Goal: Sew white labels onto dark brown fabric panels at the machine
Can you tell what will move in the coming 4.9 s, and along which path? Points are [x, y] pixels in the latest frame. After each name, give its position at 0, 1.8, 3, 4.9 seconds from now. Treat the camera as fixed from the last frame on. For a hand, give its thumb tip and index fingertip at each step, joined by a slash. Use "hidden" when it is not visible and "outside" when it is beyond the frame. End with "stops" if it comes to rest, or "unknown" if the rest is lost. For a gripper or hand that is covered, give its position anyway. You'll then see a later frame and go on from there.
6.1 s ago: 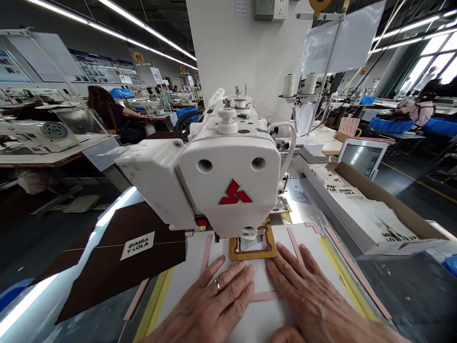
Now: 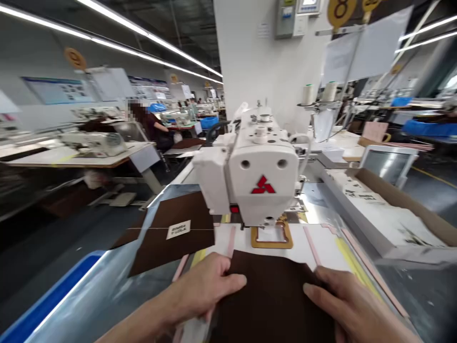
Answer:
dark brown fabric panel: [270, 300] [278, 275] [269, 256] [270, 260]
left hand: [249, 282]/[231, 293] [248, 226]/[237, 239] [238, 295]/[246, 261] [235, 286]/[247, 272]

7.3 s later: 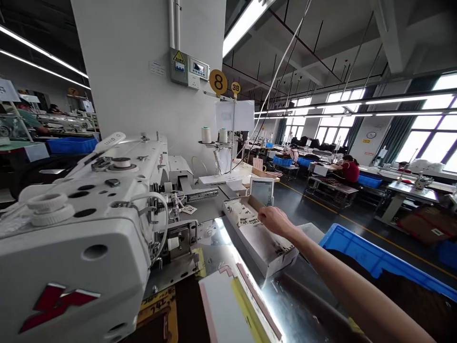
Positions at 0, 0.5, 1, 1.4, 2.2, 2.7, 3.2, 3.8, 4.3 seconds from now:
dark brown fabric panel: [184, 314] [184, 314] outside outside outside outside outside outside outside
white BIMBA Y LOLA label: hidden hidden [189, 296] outside outside outside outside outside outside
right hand: [256, 224]/[258, 219] [253, 214]/[254, 209] [195, 268]/[210, 278] [166, 317]/[170, 325] outside outside outside outside outside

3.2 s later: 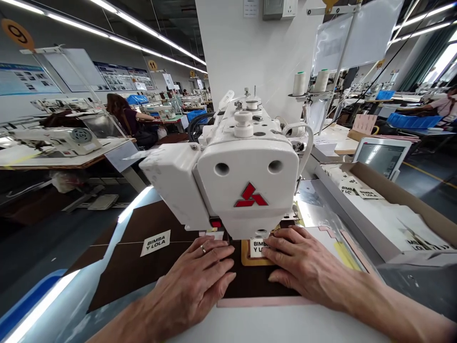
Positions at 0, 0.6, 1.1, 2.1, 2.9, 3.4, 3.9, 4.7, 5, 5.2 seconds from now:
dark brown fabric panel: [253, 276] [258, 278] [260, 284] [257, 283] [258, 281] [257, 281] [257, 281] [255, 260] [256, 261] [265, 257]
white BIMBA Y LOLA label: [260, 248] [264, 248] [261, 248] [261, 247] [261, 249] [261, 249] [261, 250] [265, 241] [266, 238] [267, 236]
left hand: [227, 272]/[238, 267] [245, 275]/[258, 259] [251, 274]/[262, 255] [242, 272]/[251, 257] [243, 271]/[251, 255] [242, 273]/[252, 256] [242, 275]/[253, 258] [239, 255]/[252, 242] [239, 258]/[249, 243] [239, 259]/[250, 243]
right hand: [269, 275]/[261, 255] [268, 267]/[260, 255] [265, 273]/[262, 260] [262, 274]/[259, 256] [261, 289]/[256, 255] [261, 290]/[257, 258] [264, 293]/[256, 255] [264, 267]/[254, 243] [270, 265]/[263, 244] [305, 268]/[289, 255]

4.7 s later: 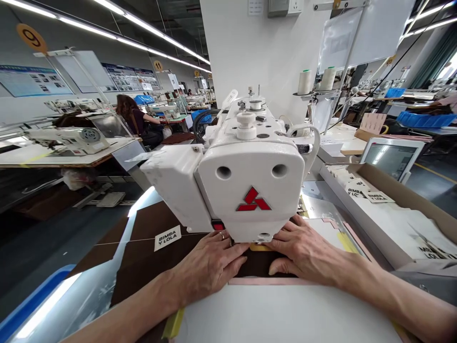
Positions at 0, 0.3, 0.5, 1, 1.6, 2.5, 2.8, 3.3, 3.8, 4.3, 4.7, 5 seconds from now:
dark brown fabric panel: [257, 261] [259, 266] [269, 265] [253, 282] [254, 281] [249, 279] [251, 279] [262, 273] [264, 273] [266, 272] [267, 269] [267, 258]
white BIMBA Y LOLA label: [267, 243] [269, 240] [269, 238] [269, 238] [254, 249] [250, 250] [252, 248] [249, 252] [250, 250] [250, 250] [250, 246] hidden
left hand: [241, 257]/[254, 244] [241, 260]/[252, 245] [241, 261]/[252, 245] [209, 280]/[225, 260] [251, 284]/[261, 251] [241, 286]/[256, 258] [242, 285]/[258, 250] [242, 285]/[259, 258] [242, 285]/[258, 258] [240, 291]/[258, 260] [243, 279]/[259, 253] [243, 266]/[252, 245]
right hand: [267, 270]/[256, 245] [272, 269]/[265, 247] [309, 273]/[293, 259] [313, 319]/[297, 304] [262, 307]/[255, 273] [258, 303]/[254, 270] [258, 306]/[253, 268] [309, 307]/[300, 289] [303, 300]/[294, 286] [303, 296]/[294, 285] [306, 297]/[293, 280] [307, 295]/[293, 268]

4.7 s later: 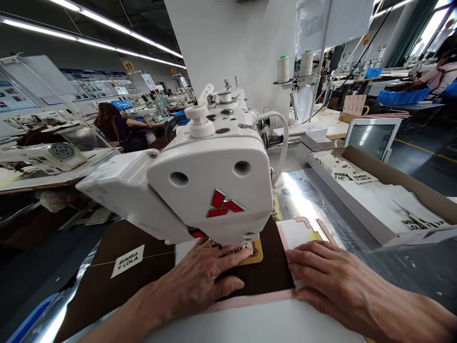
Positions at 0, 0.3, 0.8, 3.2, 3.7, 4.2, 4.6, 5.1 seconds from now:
dark brown fabric panel: [256, 271] [256, 258] [257, 259] hidden hidden [129, 277] stops
white BIMBA Y LOLA label: [239, 248] hidden hidden hidden hidden [141, 264] stops
left hand: [237, 281]/[251, 252] [237, 268]/[244, 244] [237, 267]/[247, 241] unknown
right hand: [299, 290]/[287, 274] [301, 287]/[286, 261] [303, 286]/[288, 263] [389, 187]/[392, 186] [356, 185]/[358, 178] [315, 274]/[315, 284] outside/[274, 298] outside/[275, 277]

